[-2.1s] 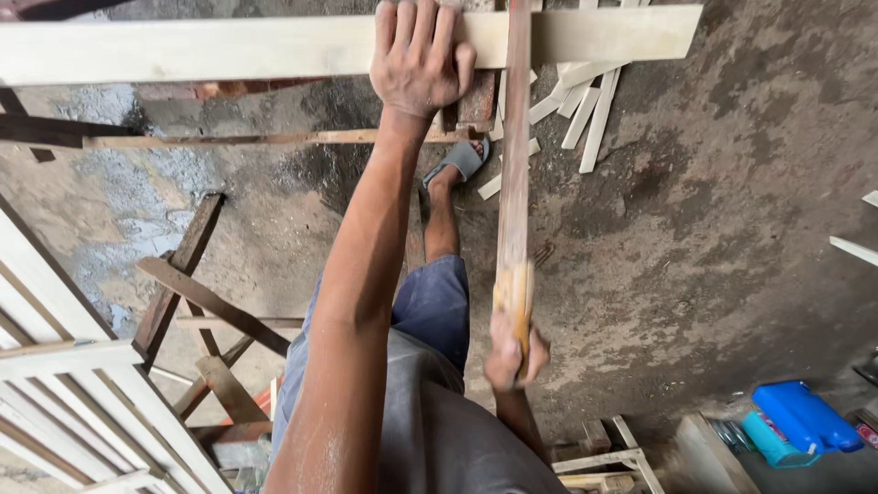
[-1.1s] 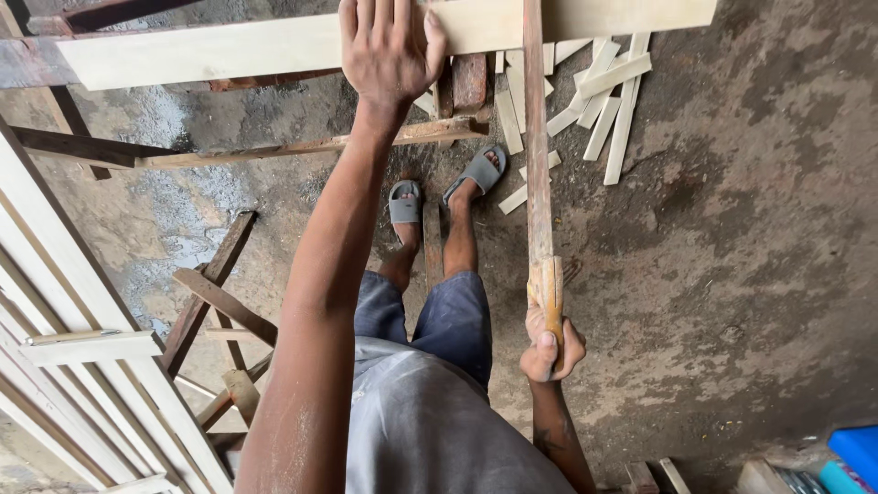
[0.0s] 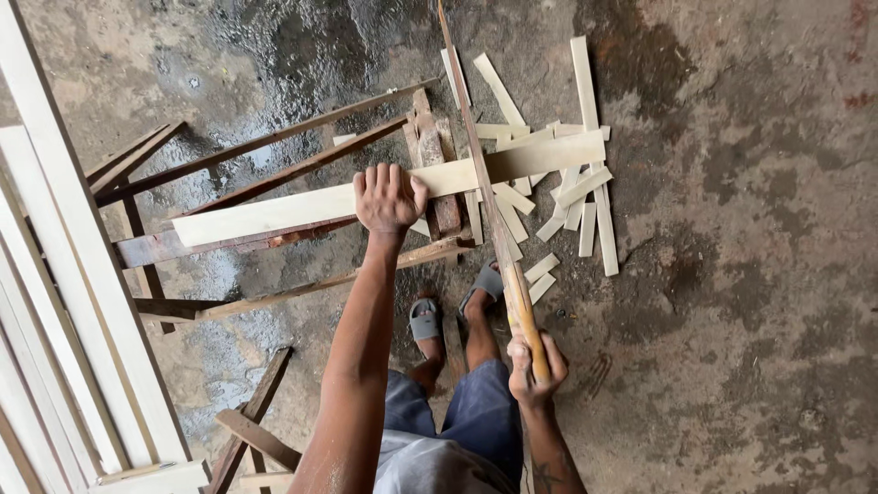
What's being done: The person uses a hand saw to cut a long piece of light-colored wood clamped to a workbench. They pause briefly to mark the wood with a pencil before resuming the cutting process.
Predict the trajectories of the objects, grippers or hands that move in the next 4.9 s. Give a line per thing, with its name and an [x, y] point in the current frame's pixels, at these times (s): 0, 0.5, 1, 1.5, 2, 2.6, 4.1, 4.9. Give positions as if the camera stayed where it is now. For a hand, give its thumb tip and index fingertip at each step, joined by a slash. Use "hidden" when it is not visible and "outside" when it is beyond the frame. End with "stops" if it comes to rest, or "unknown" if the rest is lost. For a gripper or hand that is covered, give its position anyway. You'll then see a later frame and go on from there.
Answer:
hand saw with wooden handle: [492, 213] [491, 234] [488, 222] [491, 213] [488, 226] [490, 216] [503, 207] [520, 282]
left hand: [411, 175]/[397, 181] [411, 173]/[399, 179] [428, 190]/[391, 167] [418, 196]/[402, 146] [402, 197]/[393, 160] [406, 193]/[399, 166] [415, 192]/[408, 164] [418, 192]/[413, 166]
right hand: [521, 341]/[519, 335] [507, 358]/[504, 357] [509, 338]/[509, 338] [520, 332]/[518, 329] [508, 347]/[509, 347] [509, 333]/[509, 326] [515, 313]/[518, 300] [536, 404]/[542, 391]

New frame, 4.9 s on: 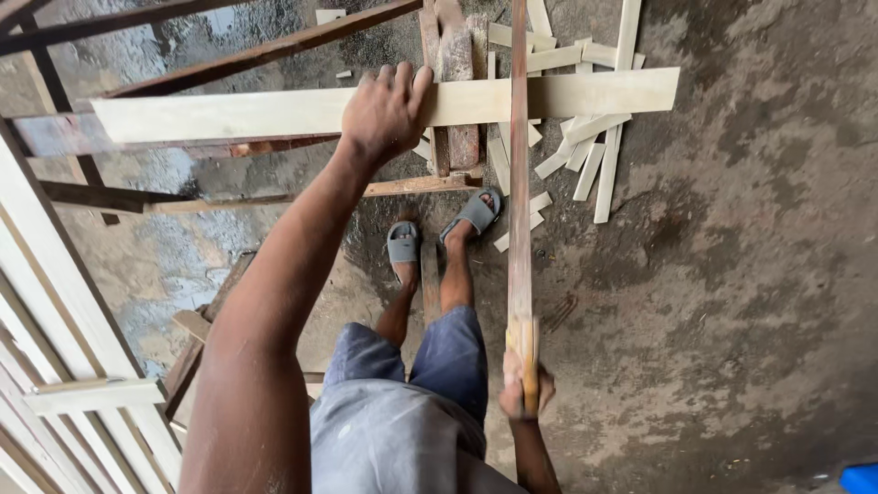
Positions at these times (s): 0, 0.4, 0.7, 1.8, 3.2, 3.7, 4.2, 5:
hand saw with wooden handle: [520, 226] [514, 245] [522, 144] [527, 196] [532, 173] [547, 175] [537, 201] [534, 183]
left hand: [421, 101]/[419, 65] [419, 103]/[416, 61] [417, 103]/[412, 66] [427, 93]/[427, 49] [430, 102]/[426, 59] [432, 97]/[437, 55] [433, 100]/[437, 56] [427, 101]/[424, 55]
right hand: [515, 354]/[522, 343] [510, 363]/[518, 353] [510, 259]/[519, 251] [508, 321]/[522, 311] [530, 309]/[535, 296] [542, 307]/[562, 296] [535, 337]/[538, 325] [529, 306]/[532, 303]

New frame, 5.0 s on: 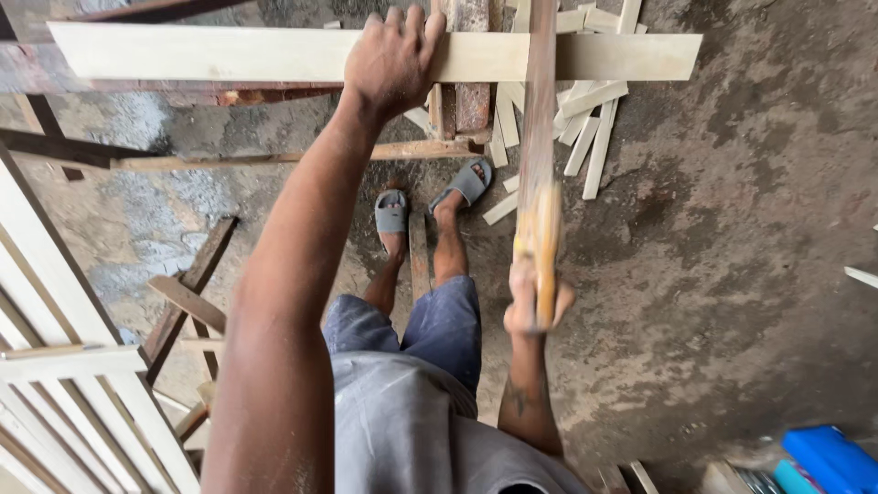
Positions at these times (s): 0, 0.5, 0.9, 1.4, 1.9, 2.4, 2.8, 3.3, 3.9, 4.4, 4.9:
hand saw with wooden handle: [539, 151] [531, 134] [522, 136] [506, 111] [509, 192] [522, 177] [517, 164] [524, 199] [522, 183] [525, 150] [532, 132]
long light-colored wooden plank: [377, 55] [412, 51] [426, 51] [429, 58] [416, 70] [399, 69] [393, 63] [393, 62] [382, 62] [400, 64] [394, 66]
left hand: [429, 57]/[429, 4] [431, 82]/[416, 14] outside/[431, 43] [475, 4]/[433, 27] [451, 25]/[437, 65] [450, 20]/[443, 62] [457, 5]/[447, 47] [452, 4]/[444, 40] outside/[439, 45] [456, 7]/[444, 48] [454, 7]/[443, 52]
right hand: [527, 277]/[530, 274] [515, 239]/[515, 235] [523, 243]/[514, 250] [507, 252]/[507, 244] [527, 316]/[517, 299] [540, 313]/[531, 296] [524, 284]/[532, 271] [548, 363]/[540, 342] [538, 290]/[539, 271] [546, 282]/[551, 266] [555, 277]/[557, 268]

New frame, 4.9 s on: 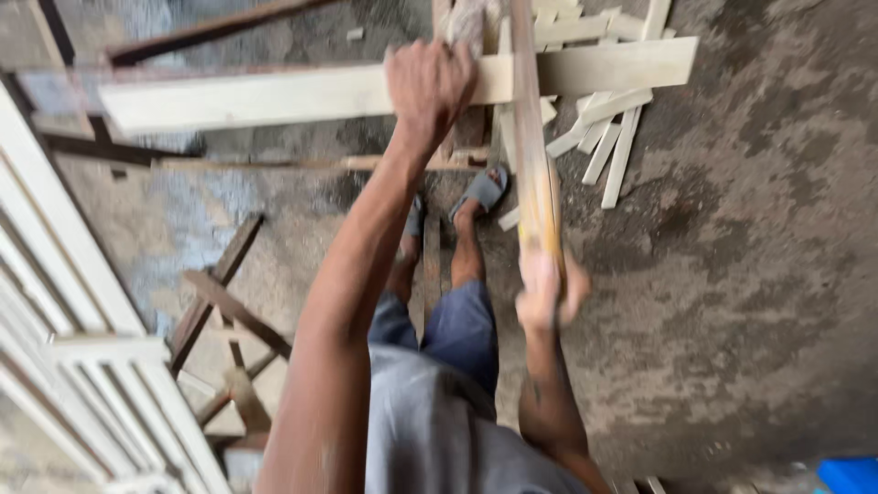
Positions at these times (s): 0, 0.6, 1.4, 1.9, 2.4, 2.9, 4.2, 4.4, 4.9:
hand saw with wooden handle: [532, 151] [525, 188] [526, 152] [532, 128] [537, 143] [542, 165] [527, 127] [555, 128] [593, 161]
long light-colored wooden plank: [401, 86] [395, 86] [390, 86] [392, 87] [384, 84] [374, 83] [305, 83] [294, 83] [291, 83]
left hand: [458, 30]/[448, 73] [457, 30]/[451, 49] [468, 32]/[454, 77] [467, 22]/[461, 71] [474, 16]/[464, 49] [471, 24]/[464, 54] unknown
right hand: [549, 295]/[554, 285] [525, 319]/[530, 308] [518, 270]/[528, 250] [521, 253]/[534, 240] [526, 259]/[540, 235] [527, 342]/[539, 319] [534, 230]/[522, 228] [561, 269]/[549, 264] [608, 240]/[592, 257]

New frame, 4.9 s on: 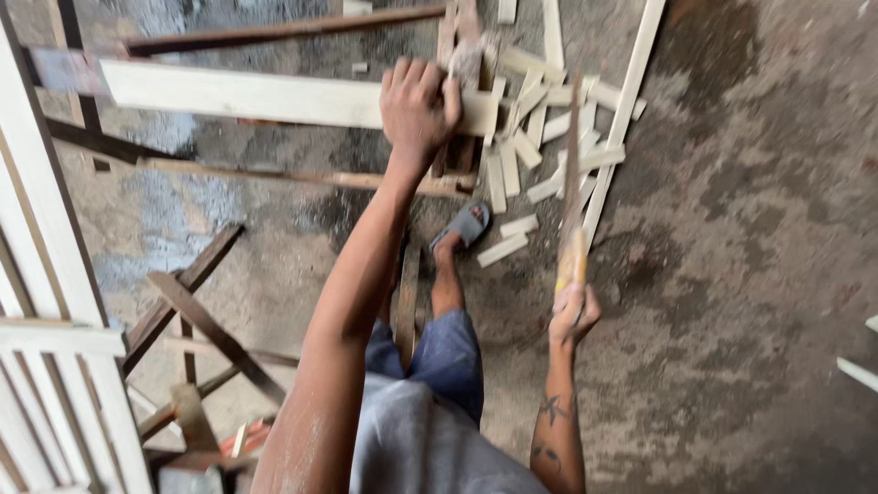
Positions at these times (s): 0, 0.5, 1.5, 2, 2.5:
hand saw with wooden handle: [572, 206] [522, 219] [523, 255] [522, 245] [516, 258]
long light-colored wooden plank: [302, 99] [300, 99] [307, 108] [378, 114] [410, 92]
left hand: [450, 74]/[441, 80] [436, 75]/[434, 84] [304, 131]/[297, 82] [369, 138]/[368, 82] [413, 76]/[426, 35]
right hand: [582, 280]/[566, 296] [539, 263]/[533, 271] [526, 288]/[522, 298] [530, 285]/[526, 296] [532, 279]/[532, 290]

